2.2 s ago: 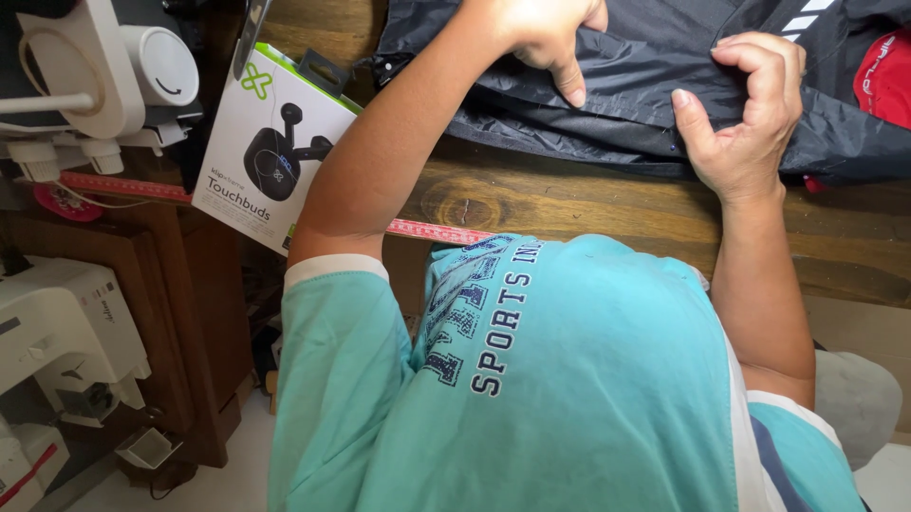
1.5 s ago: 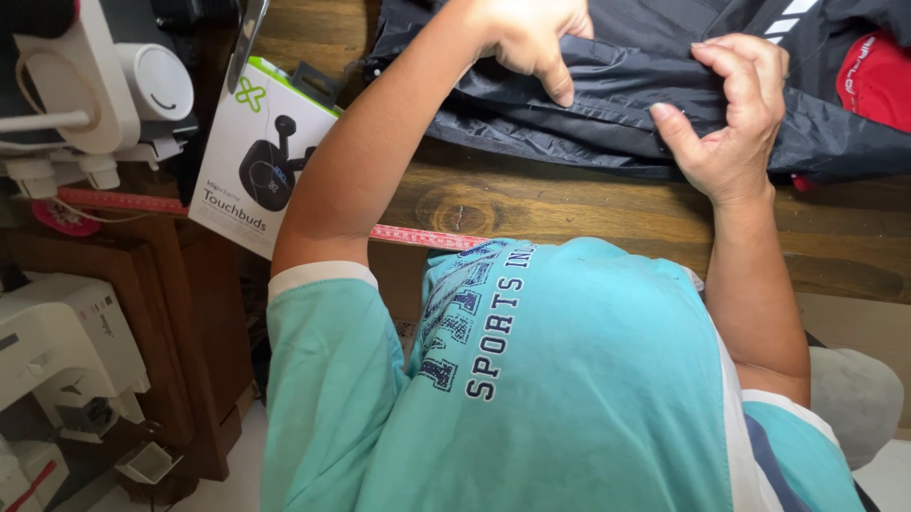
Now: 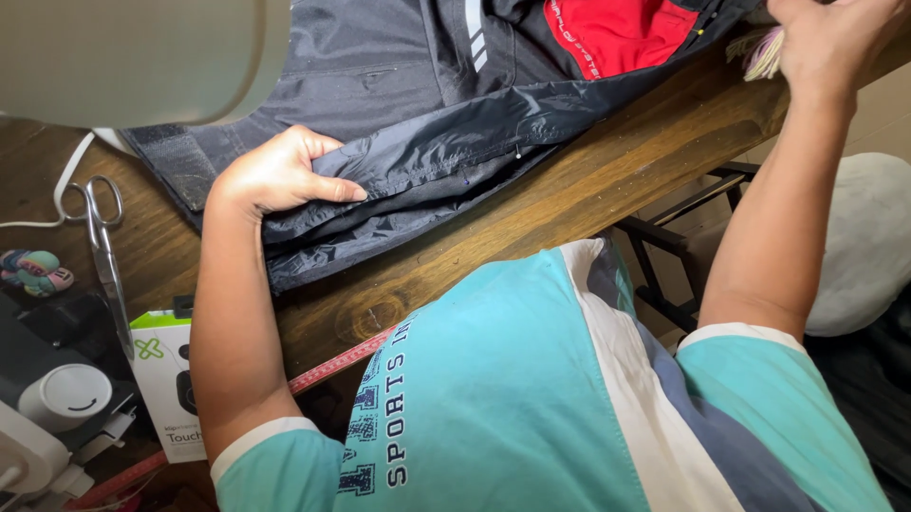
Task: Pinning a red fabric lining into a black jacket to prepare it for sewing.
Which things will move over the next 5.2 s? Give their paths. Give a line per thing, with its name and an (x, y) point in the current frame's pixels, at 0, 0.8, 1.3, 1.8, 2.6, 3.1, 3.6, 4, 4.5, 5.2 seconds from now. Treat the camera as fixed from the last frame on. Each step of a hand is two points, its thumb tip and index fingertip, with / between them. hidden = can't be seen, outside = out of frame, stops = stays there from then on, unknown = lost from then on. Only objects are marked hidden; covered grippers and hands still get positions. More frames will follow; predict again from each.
black jacket with red lining: (420, 121) (428, 115) (427, 115) (405, 129) (388, 135) (391, 142) (391, 139) (393, 114) (377, 150) (395, 127)
crocheted doll pincushion: hidden (786, 22) outside (385, 45) (404, 51) (381, 71) (352, 97) stops
left hand: (360, 198)/(349, 193) (367, 193)/(341, 187) (355, 191)/(326, 183) (353, 189)/(335, 177) (349, 194)/(336, 182) (345, 186)/(330, 171) (344, 179)/(331, 166) (348, 165)/(343, 161) (353, 155)/(346, 154) (342, 166)/(334, 161)

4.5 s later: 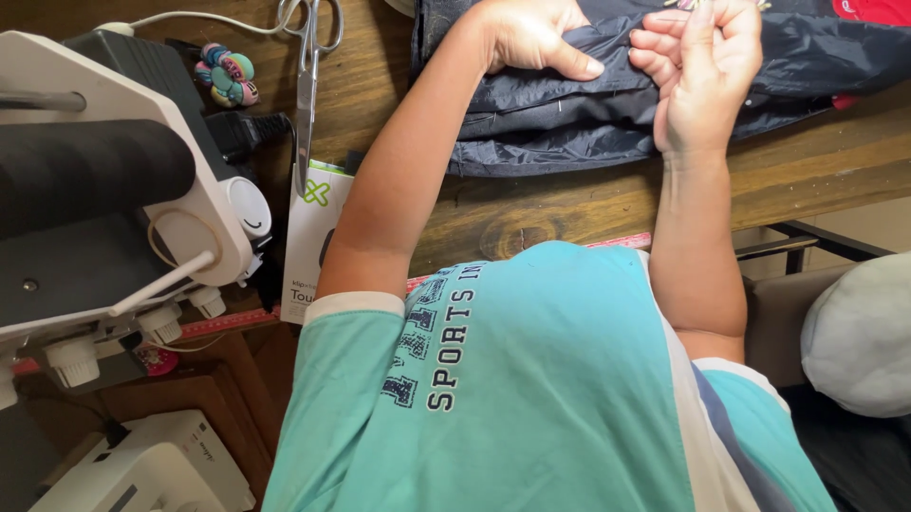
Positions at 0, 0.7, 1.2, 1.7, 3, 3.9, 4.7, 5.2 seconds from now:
black jacket with red lining: (626, 78) (679, 56) (672, 65) (673, 60) (696, 50) (693, 52) stops
left hand: (600, 76)/(584, 75) (593, 82)/(583, 76) (580, 82)/(572, 77) (583, 78)/(576, 74) (585, 77)/(565, 67) (584, 77)/(558, 60) (590, 63)/(562, 57) (588, 62)/(564, 57)
right hand: (707, 4)/(698, 16) (658, 103)/(661, 108) (802, 25)/(787, 38) (815, 25)/(804, 36) (619, 94)/(626, 99) (584, 110)/(595, 103) (577, 104)/(593, 103) (585, 95)/(591, 105)

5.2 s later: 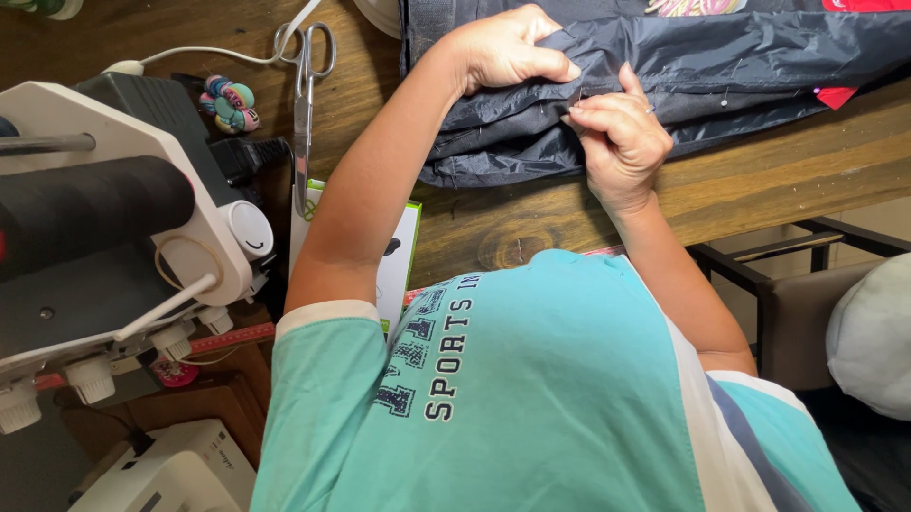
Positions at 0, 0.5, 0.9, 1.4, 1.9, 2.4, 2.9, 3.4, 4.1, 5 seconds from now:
black jacket with red lining: (669, 60) (669, 58) (681, 60) (690, 65) (641, 92) (623, 77) (626, 86) (623, 90) (603, 100) (596, 94)
left hand: (573, 74)/(548, 71) (574, 75)/(543, 69) (574, 79)/(541, 72) (539, 106)/(571, 50) (513, 111)/(522, 91) (508, 102)/(520, 83) (502, 109)/(523, 92) (500, 125)/(498, 102) (447, 92)/(410, 58) (418, 74)/(387, 49)
right hand: (570, 107)/(575, 117) (571, 111)/(587, 116) (566, 108)/(598, 77) (588, 101)/(593, 74) (575, 78)/(585, 65) (587, 59)/(587, 56) (595, 85)/(593, 81) (585, 97)/(594, 89) (602, 84)/(622, 69) (607, 75)/(608, 66)

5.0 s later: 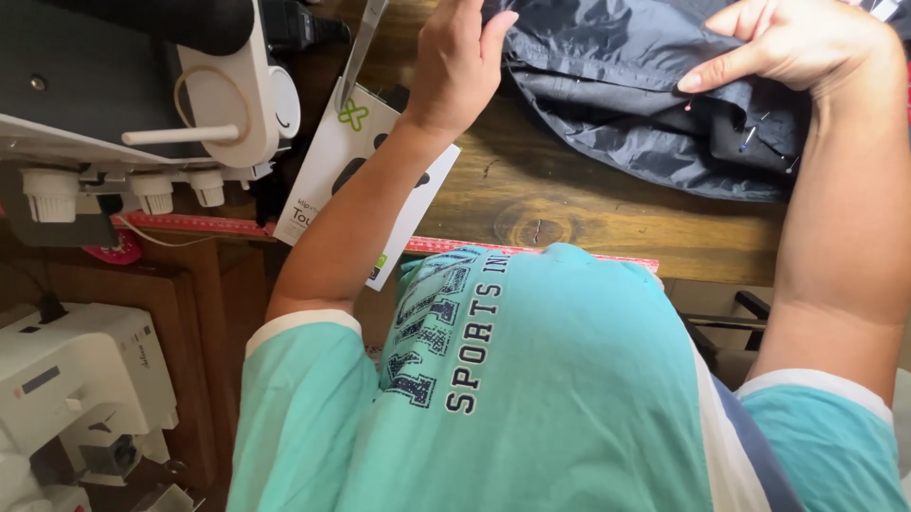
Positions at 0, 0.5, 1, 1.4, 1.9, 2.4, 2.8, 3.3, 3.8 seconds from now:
black jacket with red lining: (676, 100) (669, 93) (674, 88) (660, 90) (657, 82) (686, 64) (709, 72) (711, 76) (700, 84)
left hand: (510, 12)/outside (529, 57)/outside (521, 51)/outside outside/(454, 42) (499, 63)/(491, 59) (498, 27)/(507, 25) (533, 40)/(482, 29) (528, 45)/outside (631, 23)/outside
right hand: (688, 87)/(692, 79) (684, 85)/(685, 57) (631, 80)/(640, 61) (638, 83)/(641, 71) (646, 76)/(649, 60) (625, 72)/(642, 57) (633, 81)/(634, 65) (640, 85)/(627, 66) (654, 78)/(628, 55)

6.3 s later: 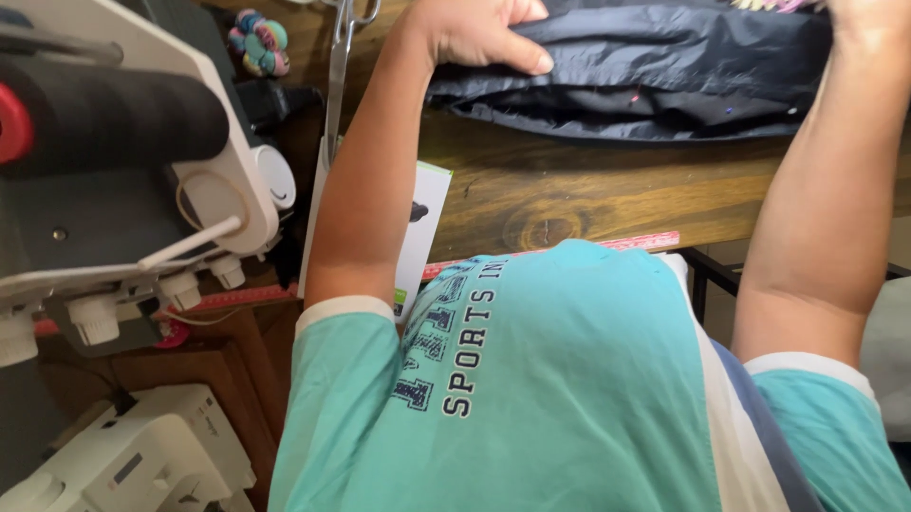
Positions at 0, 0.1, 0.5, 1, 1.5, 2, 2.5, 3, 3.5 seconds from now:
black jacket with red lining: (669, 64) (657, 67) (707, 82) (705, 92) (706, 83) (698, 80) (700, 83) (696, 87) (697, 91)
white-headed sewing pin: hidden hidden (593, 71) (593, 73) (583, 76) (577, 81) (576, 98) stops
left hand: (545, 67)/(543, 5) (548, 69)/(550, 5) (556, 71)/(544, 70) (564, 53)/(546, 64) (558, 59)/(539, 74) (556, 68)/(556, 62) (565, 67)/(557, 66) (563, 61)/(541, 67) (567, 57)/(547, 67)

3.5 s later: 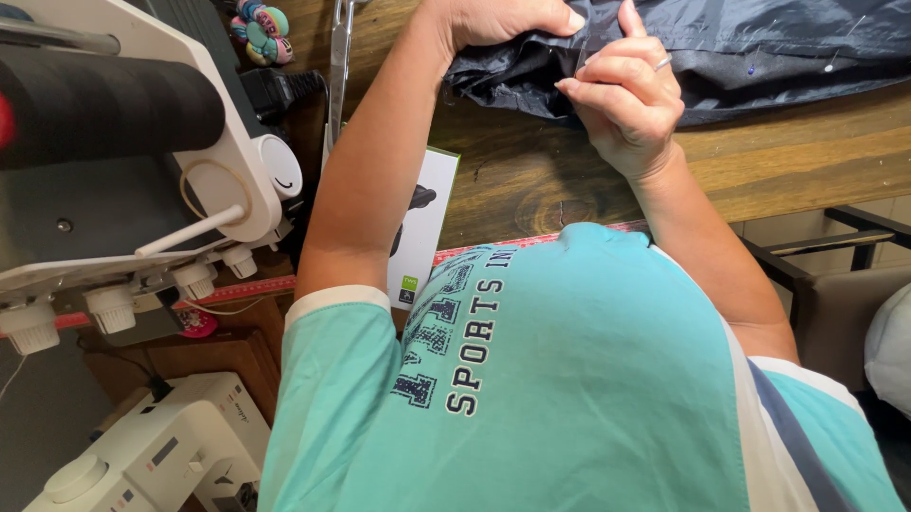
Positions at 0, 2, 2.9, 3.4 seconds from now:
black jacket with red lining: (719, 50) (721, 39) outside (738, 8)
white-headed sewing pin: (581, 67) (565, 94) (565, 94) hidden
left hand: (575, 22)/(554, 35) (541, 87)/(513, 73) (539, 71)/(470, 20) (559, 134)/(494, 161)
right hand: (568, 80)/(567, 87) (900, 46)/outside (762, 47)/outside (578, 95)/(578, 52)

